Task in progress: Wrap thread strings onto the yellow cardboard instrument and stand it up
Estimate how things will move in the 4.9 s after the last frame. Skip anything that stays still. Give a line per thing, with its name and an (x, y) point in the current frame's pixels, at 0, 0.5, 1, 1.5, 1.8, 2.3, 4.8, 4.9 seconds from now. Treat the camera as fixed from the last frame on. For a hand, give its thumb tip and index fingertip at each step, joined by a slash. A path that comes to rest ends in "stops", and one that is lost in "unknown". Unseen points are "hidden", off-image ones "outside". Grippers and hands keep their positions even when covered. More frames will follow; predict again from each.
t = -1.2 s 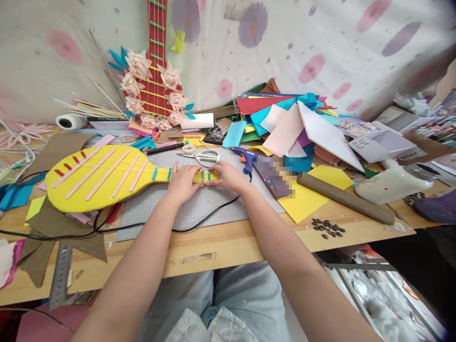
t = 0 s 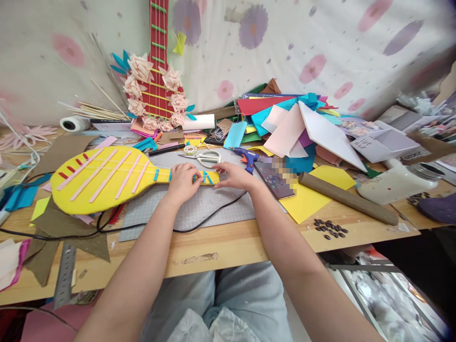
yellow cardboard instrument: (115, 178) (116, 178) (116, 178) (113, 177) (114, 177) (115, 177) (137, 182) (137, 182)
small blue fret strip: (209, 178) (210, 177) (210, 177) (209, 177) (223, 172) stops
left hand: (201, 178)/(200, 178) (198, 178)/(196, 178) (203, 177)/(202, 172) (197, 183)/(196, 166) (197, 182)/(195, 166) (197, 182)/(195, 166) (103, 169)/(99, 170) (105, 167)/(99, 167)
right hand: (214, 188)/(211, 168) (222, 181)/(219, 176) (219, 181)/(215, 168) (207, 189)/(202, 169) (206, 188)/(204, 171) (205, 185)/(209, 171) (222, 181)/(220, 166) (222, 181)/(221, 167)

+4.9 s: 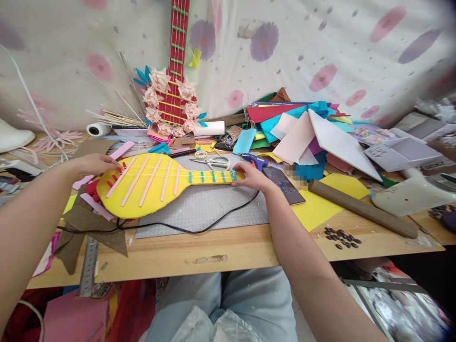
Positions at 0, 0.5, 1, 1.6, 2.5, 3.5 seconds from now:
yellow cardboard instrument: (152, 183) (153, 183) (154, 184) (136, 178) stops
right hand: (232, 185)/(231, 171) (235, 185)/(236, 172) (236, 185)/(236, 173) (220, 190)/(221, 175) stops

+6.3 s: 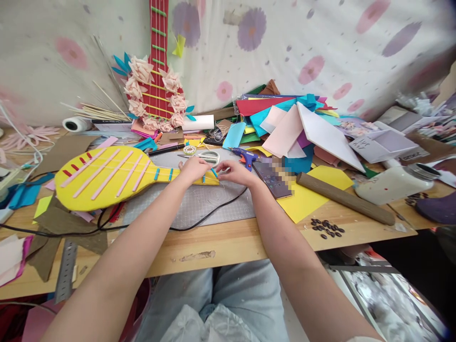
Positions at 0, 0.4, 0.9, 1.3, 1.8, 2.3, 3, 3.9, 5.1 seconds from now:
left hand: (213, 166)/(210, 171) (214, 170)/(210, 174) (215, 169)/(208, 169) (207, 174)/(208, 173) (199, 175)/(200, 177) (201, 175)/(204, 169) (207, 175)/(204, 168) (203, 174)/(206, 167) (203, 171)/(207, 173)
right hand: (217, 177)/(216, 173) (219, 178)/(218, 179) (217, 171)/(214, 168) (214, 171)/(211, 166) (216, 171)/(211, 169) (217, 170)/(209, 169) (208, 173)/(203, 161) (211, 170)/(207, 159) (209, 171)/(204, 163)

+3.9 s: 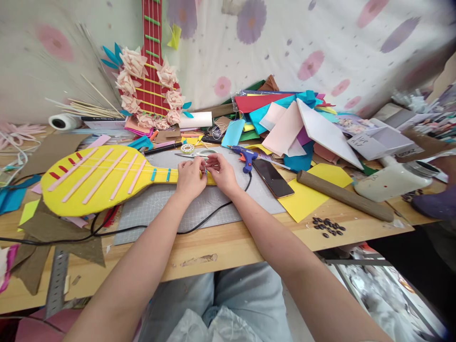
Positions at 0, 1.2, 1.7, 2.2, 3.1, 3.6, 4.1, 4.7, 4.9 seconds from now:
right hand: (210, 169)/(206, 159) (208, 171)/(203, 162) (212, 171)/(205, 161) (209, 175)/(205, 162) (210, 171)/(214, 160) (206, 173)/(208, 163) (207, 174)/(208, 162) (217, 163)/(220, 155) (217, 163)/(220, 156)

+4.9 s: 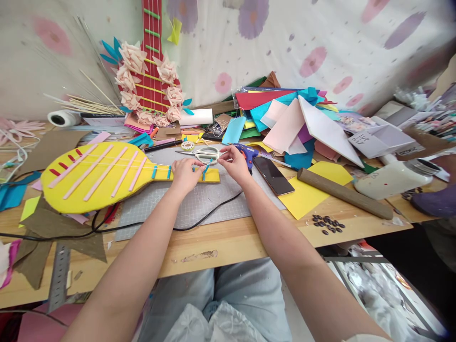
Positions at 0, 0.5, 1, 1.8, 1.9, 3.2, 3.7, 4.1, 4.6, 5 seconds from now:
left hand: (203, 167)/(203, 168) (208, 174)/(213, 160) (206, 174)/(215, 157) (214, 175)/(215, 162) (215, 175)/(215, 163) (208, 169)/(210, 160) (207, 168)/(207, 173) (204, 170)/(203, 174) stops
right hand: (218, 160)/(221, 153) (215, 161)/(217, 154) (217, 160)/(219, 154) (219, 170)/(220, 165) (218, 170)/(219, 166) (217, 170)/(219, 166) (215, 167)/(217, 162) (216, 168)/(227, 159) (215, 167)/(222, 162) (213, 169)/(217, 164)

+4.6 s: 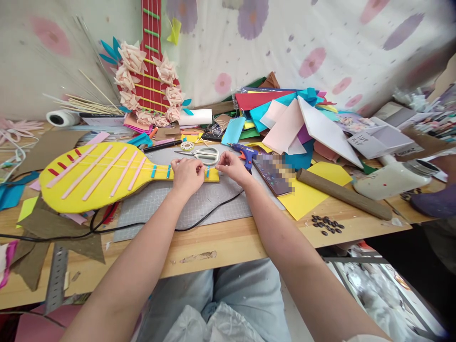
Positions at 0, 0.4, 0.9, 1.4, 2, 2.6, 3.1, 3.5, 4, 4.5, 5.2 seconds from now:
left hand: (203, 167)/(203, 172) (205, 168)/(201, 173) (204, 168)/(201, 173) (203, 167)/(200, 172) (203, 166)/(200, 171) (202, 164)/(199, 170) (201, 164)/(199, 170) (200, 164)/(198, 170) (195, 162)/(199, 165) (205, 175)/(204, 173) (203, 170)/(205, 167)
right hand: (215, 167)/(221, 162) (212, 169)/(216, 164) (257, 169)/(252, 166) (274, 162)/(271, 154) (280, 164)/(271, 158) (275, 164)/(274, 162) (269, 185)/(279, 172) (268, 192)/(275, 173) (221, 173)/(223, 173) (212, 175)/(213, 174) (212, 169)/(216, 166)

